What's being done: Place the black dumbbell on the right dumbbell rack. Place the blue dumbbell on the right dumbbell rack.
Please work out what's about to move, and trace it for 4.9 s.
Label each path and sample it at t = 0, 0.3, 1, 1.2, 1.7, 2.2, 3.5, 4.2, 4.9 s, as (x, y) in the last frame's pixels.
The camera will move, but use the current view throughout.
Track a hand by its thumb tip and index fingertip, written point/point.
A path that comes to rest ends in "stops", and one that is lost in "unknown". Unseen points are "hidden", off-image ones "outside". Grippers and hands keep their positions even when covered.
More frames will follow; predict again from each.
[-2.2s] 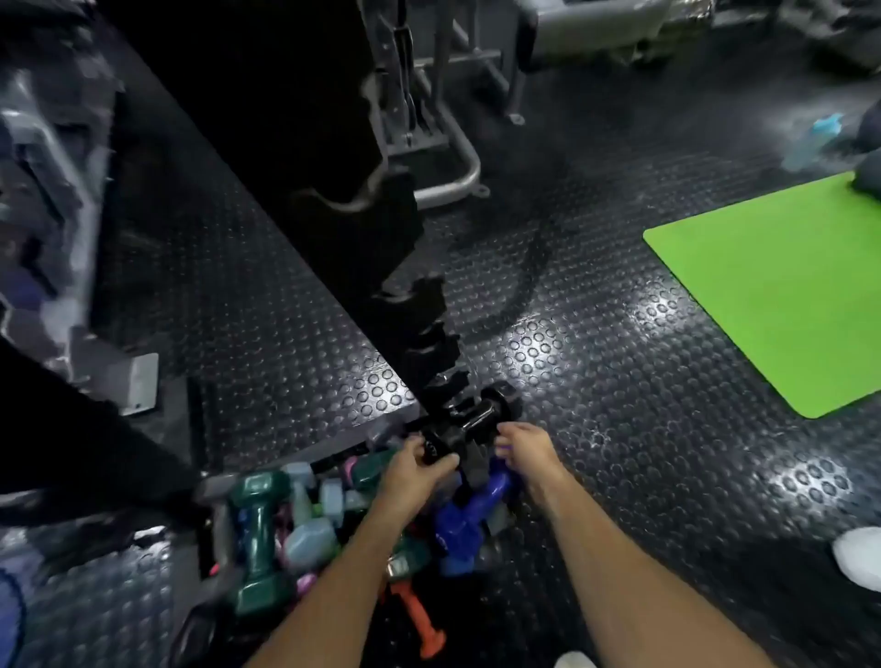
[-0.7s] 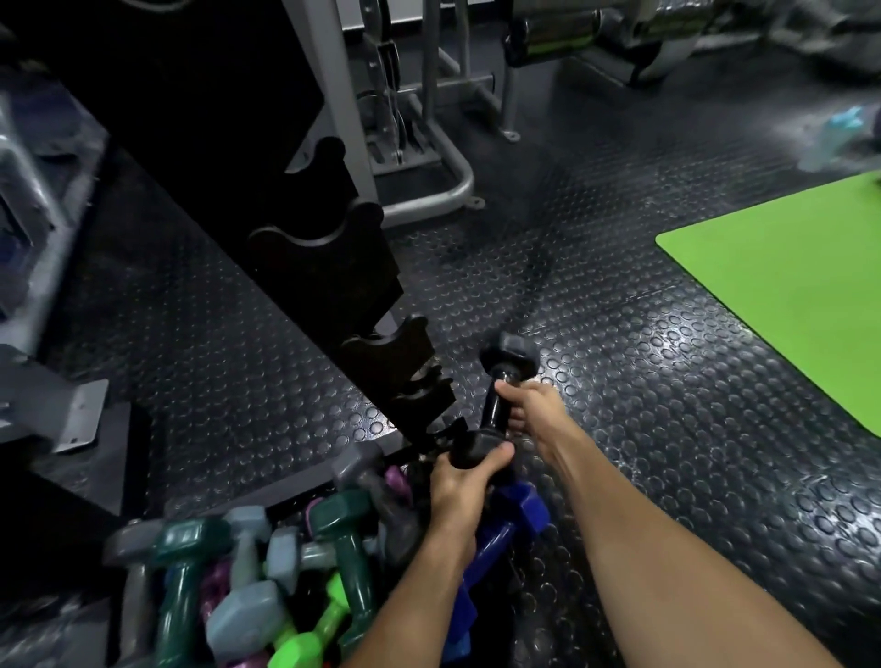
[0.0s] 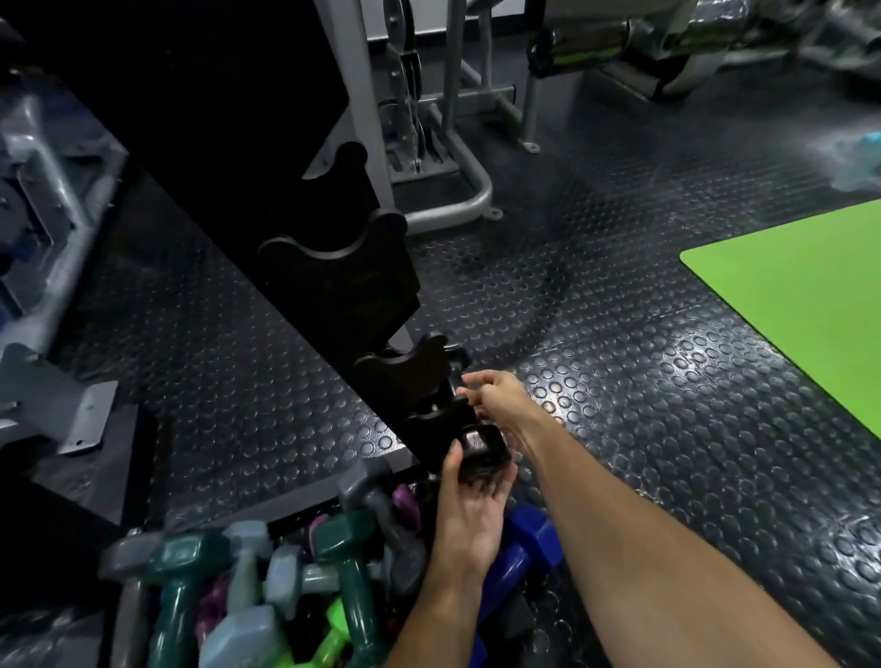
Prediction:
black dumbbell: (472, 420) (470, 428) (464, 443) (466, 448) (458, 468) stops
royal blue dumbbell: (507, 572) (507, 572) (507, 572) (507, 572) (507, 572) (492, 572) (536, 519) (480, 372) (436, 398)
left hand: (465, 446)/(483, 446) (447, 447)/(471, 447) (440, 443)/(450, 459) (432, 448)/(442, 463) (388, 471)/(396, 484) (443, 595)/(414, 617) (561, 625)/(529, 630) (501, 431)/(513, 436) (429, 427)/(479, 430)
right hand: (464, 399)/(461, 387) (475, 403)/(458, 384) (465, 413)/(444, 391) (465, 413)/(450, 401) (485, 452)/(490, 456) (494, 545)/(513, 562) (515, 532)/(537, 539) (476, 333)/(470, 359) (433, 359)/(422, 360)

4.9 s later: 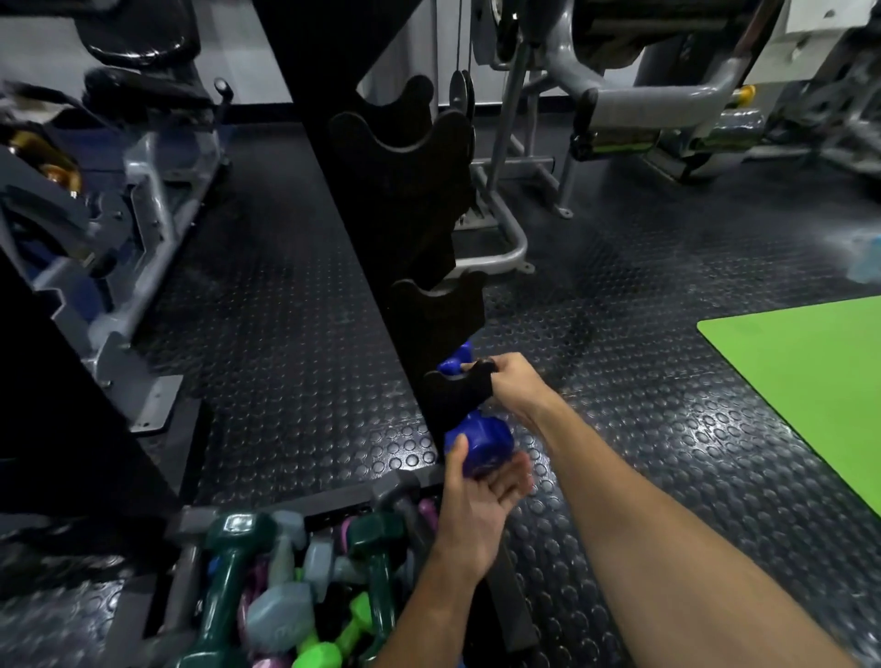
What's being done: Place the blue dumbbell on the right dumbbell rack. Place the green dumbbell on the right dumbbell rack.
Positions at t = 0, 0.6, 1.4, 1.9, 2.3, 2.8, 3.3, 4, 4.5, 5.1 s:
royal blue dumbbell: (472, 420) (474, 428) (479, 444) stops
dark green dumbbell: (380, 578) (380, 578) (368, 576) (375, 593) (351, 578) (430, 537) (538, 396) (487, 335) (461, 361) (464, 379)
left hand: (470, 440)/(509, 451) (447, 453)/(451, 471) (409, 639)/(375, 662) outside/(374, 635) (390, 643)/(367, 618) (411, 562)/(382, 505) (527, 457)/(504, 442) (483, 353)/(515, 358) (424, 385)/(440, 392) (393, 426)/(409, 444)
right hand: (474, 386)/(464, 386) (507, 402)/(496, 403) (370, 578)/(384, 569) (366, 595)/(383, 587) (341, 574)/(357, 583) (427, 502)/(426, 515) (519, 374)/(534, 382) (484, 305)/(476, 317) (481, 324)/(460, 325) (547, 405)/(534, 403)

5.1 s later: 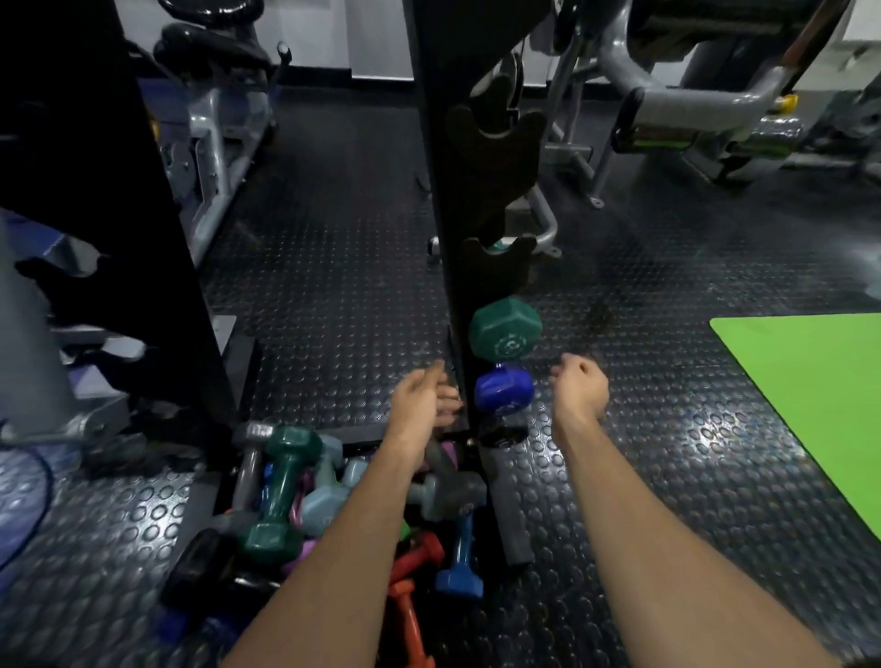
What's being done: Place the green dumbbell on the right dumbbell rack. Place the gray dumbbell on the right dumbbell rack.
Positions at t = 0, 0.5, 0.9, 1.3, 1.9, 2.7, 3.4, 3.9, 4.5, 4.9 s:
gray dumbbell: (445, 479) (445, 479) (412, 451) (418, 455) (418, 444) (496, 473) (574, 158) (538, 202) (507, 234) (497, 247)
left hand: (439, 363)/(449, 381) (419, 483)/(416, 496) (449, 475)/(446, 488) (465, 479)/(455, 493) (430, 477)/(411, 477) (503, 531)/(473, 504) (601, 220)/(586, 236) (532, 194)/(533, 241) (457, 252)/(481, 274) (424, 302)/(440, 334)
right hand: (566, 363)/(556, 360) (446, 447)/(451, 464) (421, 451)/(438, 442) (422, 455)/(442, 446) (416, 441)/(425, 452) (497, 441)/(501, 453) (538, 173)/(556, 200) (543, 190)/(528, 185) (518, 213)/(497, 202) (559, 306)/(545, 313)

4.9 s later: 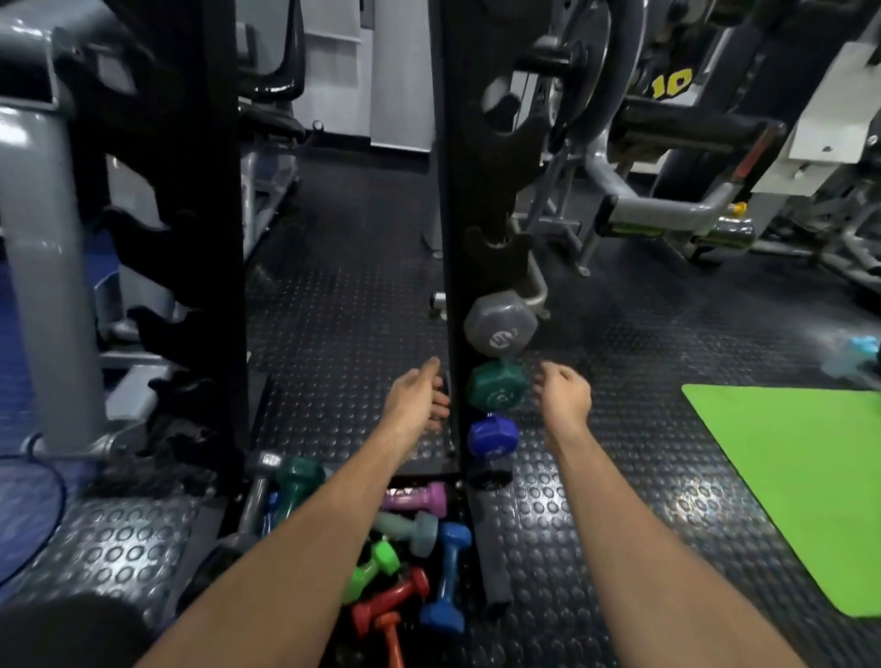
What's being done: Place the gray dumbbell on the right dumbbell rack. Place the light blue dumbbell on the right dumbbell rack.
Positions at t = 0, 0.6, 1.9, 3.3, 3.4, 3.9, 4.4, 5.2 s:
pale blue dumbbell: (401, 528) (401, 528) (395, 488) (545, 447) (568, 416) (587, 221) (536, 214) (501, 245)
left hand: (433, 359)/(444, 385) (365, 501)/(362, 510) (398, 494)/(382, 508) (529, 486)/(501, 451) (557, 461)/(523, 426) (590, 250)/(555, 270) (527, 186)/(551, 270) (450, 253)/(449, 295)
right hand: (542, 368)/(530, 373) (396, 524)/(402, 522) (381, 490)/(395, 485) (570, 426)/(579, 435) (592, 384)/(606, 399) (605, 206)/(578, 231) (522, 174)/(528, 197) (561, 256)/(552, 249)

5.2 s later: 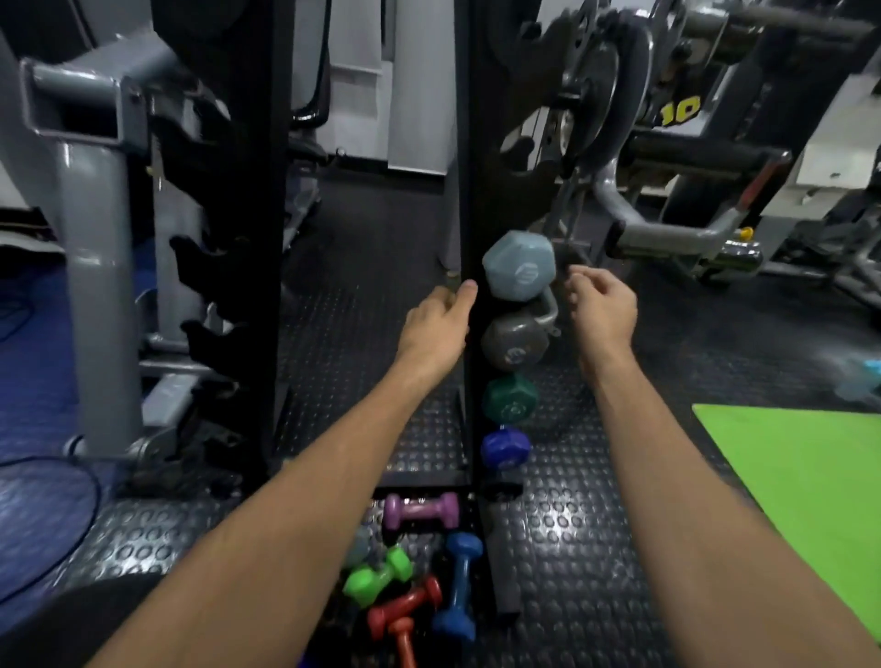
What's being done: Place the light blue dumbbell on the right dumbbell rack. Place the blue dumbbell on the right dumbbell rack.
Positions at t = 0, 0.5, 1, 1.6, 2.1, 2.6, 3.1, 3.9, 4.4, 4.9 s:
medium blue dumbbell: (458, 585) (458, 585) (458, 585) (463, 556) (523, 512) (638, 357) (607, 116) (559, 130) (536, 148) (531, 153)
left hand: (472, 276)/(469, 314) (416, 500)/(404, 511) (430, 557)/(422, 564) (445, 564)/(433, 573) (513, 574)/(490, 537) (641, 425)/(595, 399) (647, 163)/(580, 169) (578, 135)/(538, 132) (558, 135)/(506, 135) (559, 141)/(506, 144)
right hand: (572, 279)/(563, 273) (495, 532)/(492, 541) (459, 566)/(467, 565) (455, 556)/(465, 557) (515, 509)/(519, 519) (620, 340)/(630, 368) (582, 109)/(588, 126) (551, 114)/(553, 129) (546, 140)/(528, 137) (539, 119)/(530, 137)

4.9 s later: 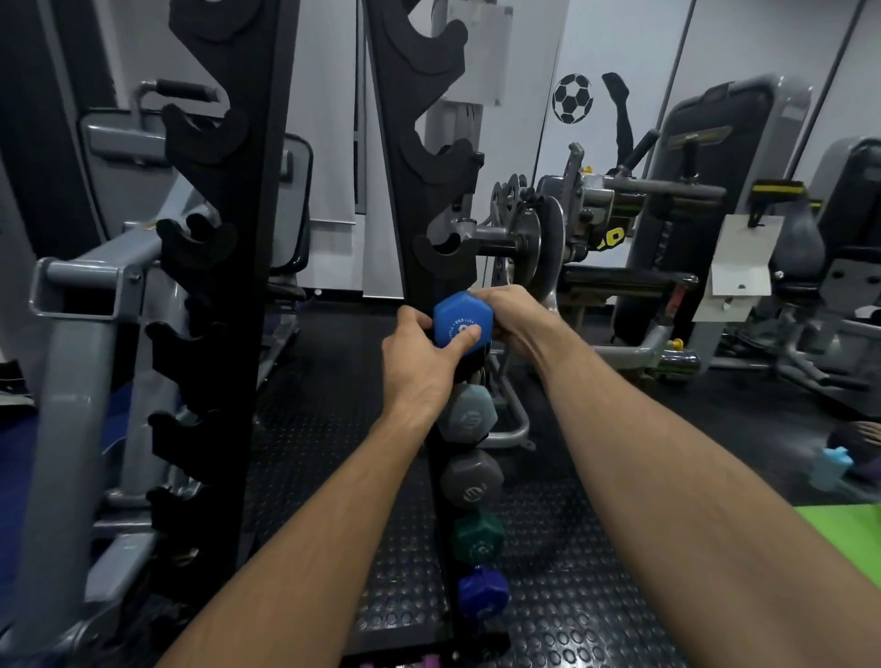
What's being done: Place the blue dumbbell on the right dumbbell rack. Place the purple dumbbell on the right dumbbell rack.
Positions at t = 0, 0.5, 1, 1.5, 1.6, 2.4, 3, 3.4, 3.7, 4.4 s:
pinkish purple dumbbell: (410, 661) (410, 661) (410, 661) outside outside outside (391, 601) (389, 545) (413, 492) (513, 221)
left hand: (477, 323)/(437, 325) (424, 458)/(419, 483) (379, 656)/outside outside outside outside outside/(392, 655) (383, 611)/(373, 580) (412, 542)/(400, 490) (546, 268)/(507, 289)
right hand: (466, 297)/(463, 307) (527, 482)/(521, 485) outside outside outside outside (385, 604)/(390, 598) (379, 563)/(388, 545) (395, 514)/(412, 485) (504, 193)/(506, 219)

